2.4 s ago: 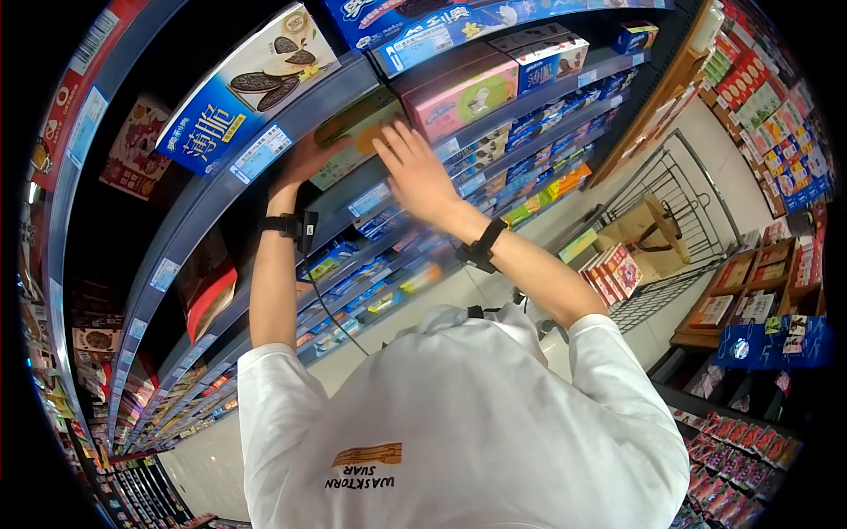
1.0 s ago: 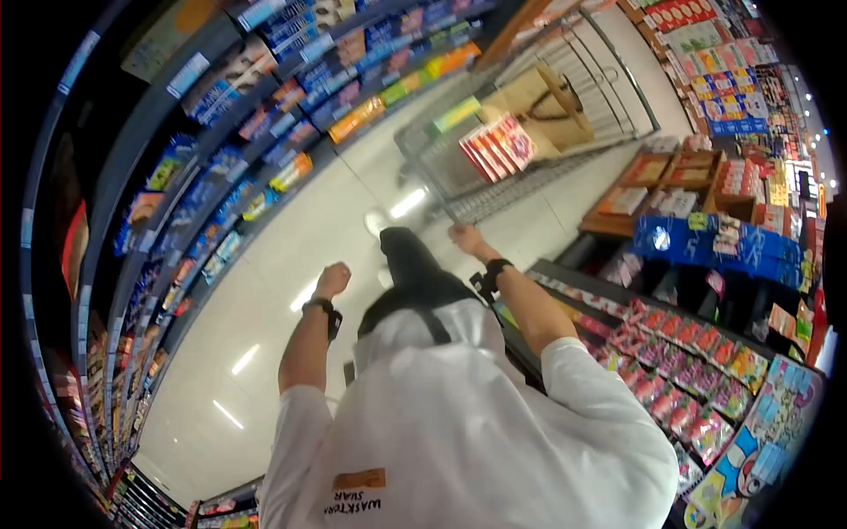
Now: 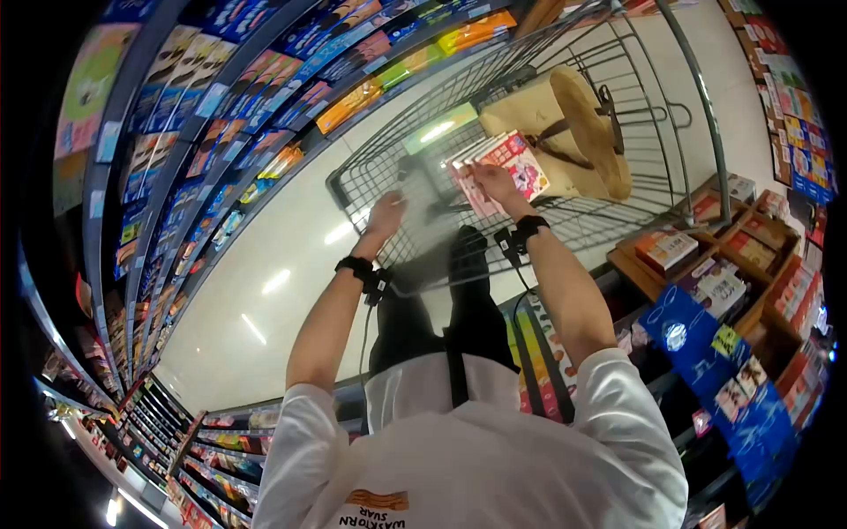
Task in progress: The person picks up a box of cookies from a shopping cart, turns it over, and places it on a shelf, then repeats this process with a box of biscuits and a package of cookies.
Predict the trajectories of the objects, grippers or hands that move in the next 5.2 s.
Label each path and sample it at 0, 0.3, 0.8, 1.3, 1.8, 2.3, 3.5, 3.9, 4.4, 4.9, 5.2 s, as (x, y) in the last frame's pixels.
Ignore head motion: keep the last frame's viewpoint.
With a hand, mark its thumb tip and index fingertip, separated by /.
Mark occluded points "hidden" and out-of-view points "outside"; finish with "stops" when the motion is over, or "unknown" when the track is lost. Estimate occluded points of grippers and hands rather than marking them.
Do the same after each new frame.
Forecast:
green cookie box: (439, 128) (439, 128) (436, 134) (376, 192) (222, 424) (252, 444) (65, 253) (64, 212) (71, 195) (67, 201) (66, 201)
left hand: (404, 200)/(399, 193) (421, 180)/(399, 171) (424, 166)/(395, 158) (348, 261)/(305, 231) (222, 443)/(193, 431) (233, 442)/(235, 423) (73, 283)/(62, 278) (65, 247)/(55, 242) (71, 231)/(62, 224) (63, 238)/(57, 230) (61, 239)/(56, 229)
right hand: (470, 173)/(471, 177) (466, 123)/(477, 109) (464, 137)/(474, 122) (441, 207)/(456, 167) (254, 463)/(233, 446) (243, 469)/(222, 454) (52, 279)/(34, 267) (50, 232)/(39, 215) (53, 215)/(45, 205) (50, 216)/(39, 211) unknown

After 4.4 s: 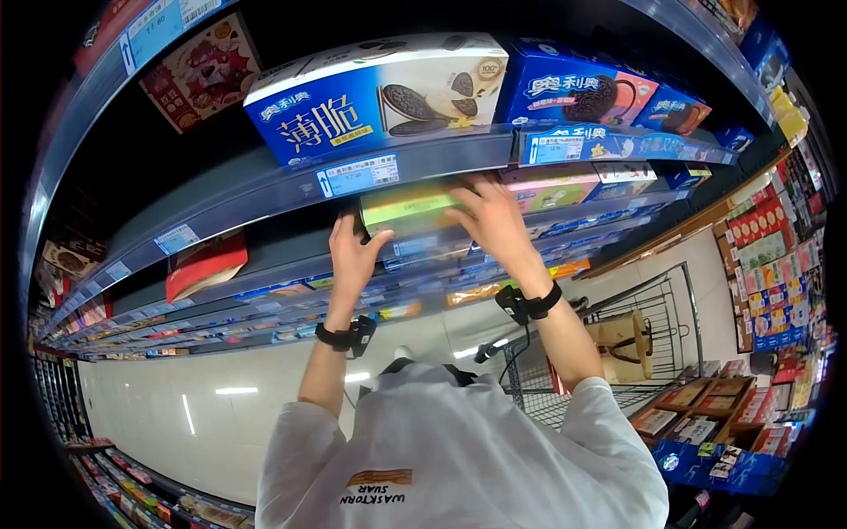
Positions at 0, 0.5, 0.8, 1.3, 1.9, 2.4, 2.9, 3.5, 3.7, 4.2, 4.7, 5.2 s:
green cookie box: (414, 206) (416, 207) (421, 208) (435, 208) stops
left hand: (385, 232)/(368, 208) (392, 230)/(375, 209) (396, 229)/(372, 204) (408, 295)/(399, 279) (469, 418)/(470, 410) (476, 444)/(477, 436) (552, 415)/(548, 410) (578, 374)/(571, 356) (581, 378)/(572, 369) (569, 431)/(555, 429) (532, 448)/(532, 438) (509, 470)/(506, 462)
right hand: (457, 215)/(456, 193) (468, 215)/(464, 191) (470, 223)/(468, 190) (506, 311)/(507, 288) (519, 438)/(531, 421) (520, 452)/(529, 432) (589, 388)/(585, 388) (589, 378)/(585, 382) (586, 380)/(581, 383) (596, 406)/(596, 404) (607, 420)/(606, 413) (583, 440)/(583, 433)

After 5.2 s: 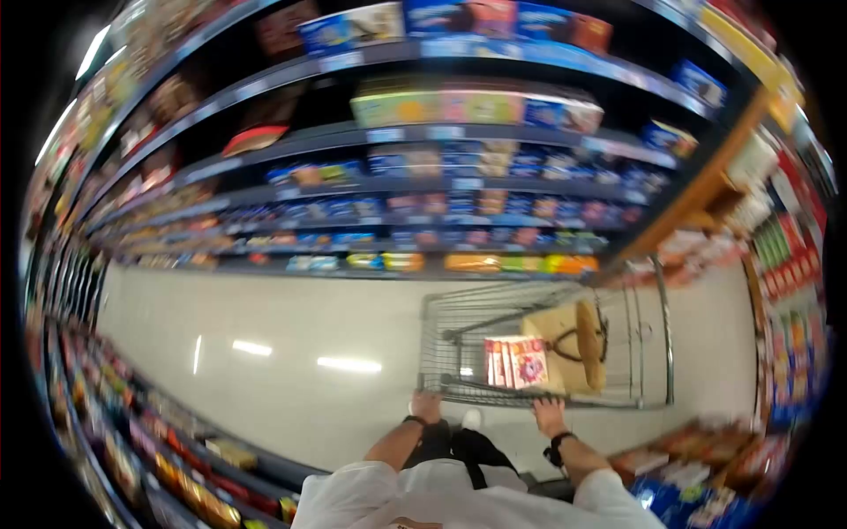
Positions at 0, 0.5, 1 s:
left hand: (437, 408)/(438, 400) (430, 414)/(428, 391) (404, 405)/(404, 384)
right hand: (533, 410)/(535, 403) (516, 408)/(517, 397) (504, 402)/(505, 393)

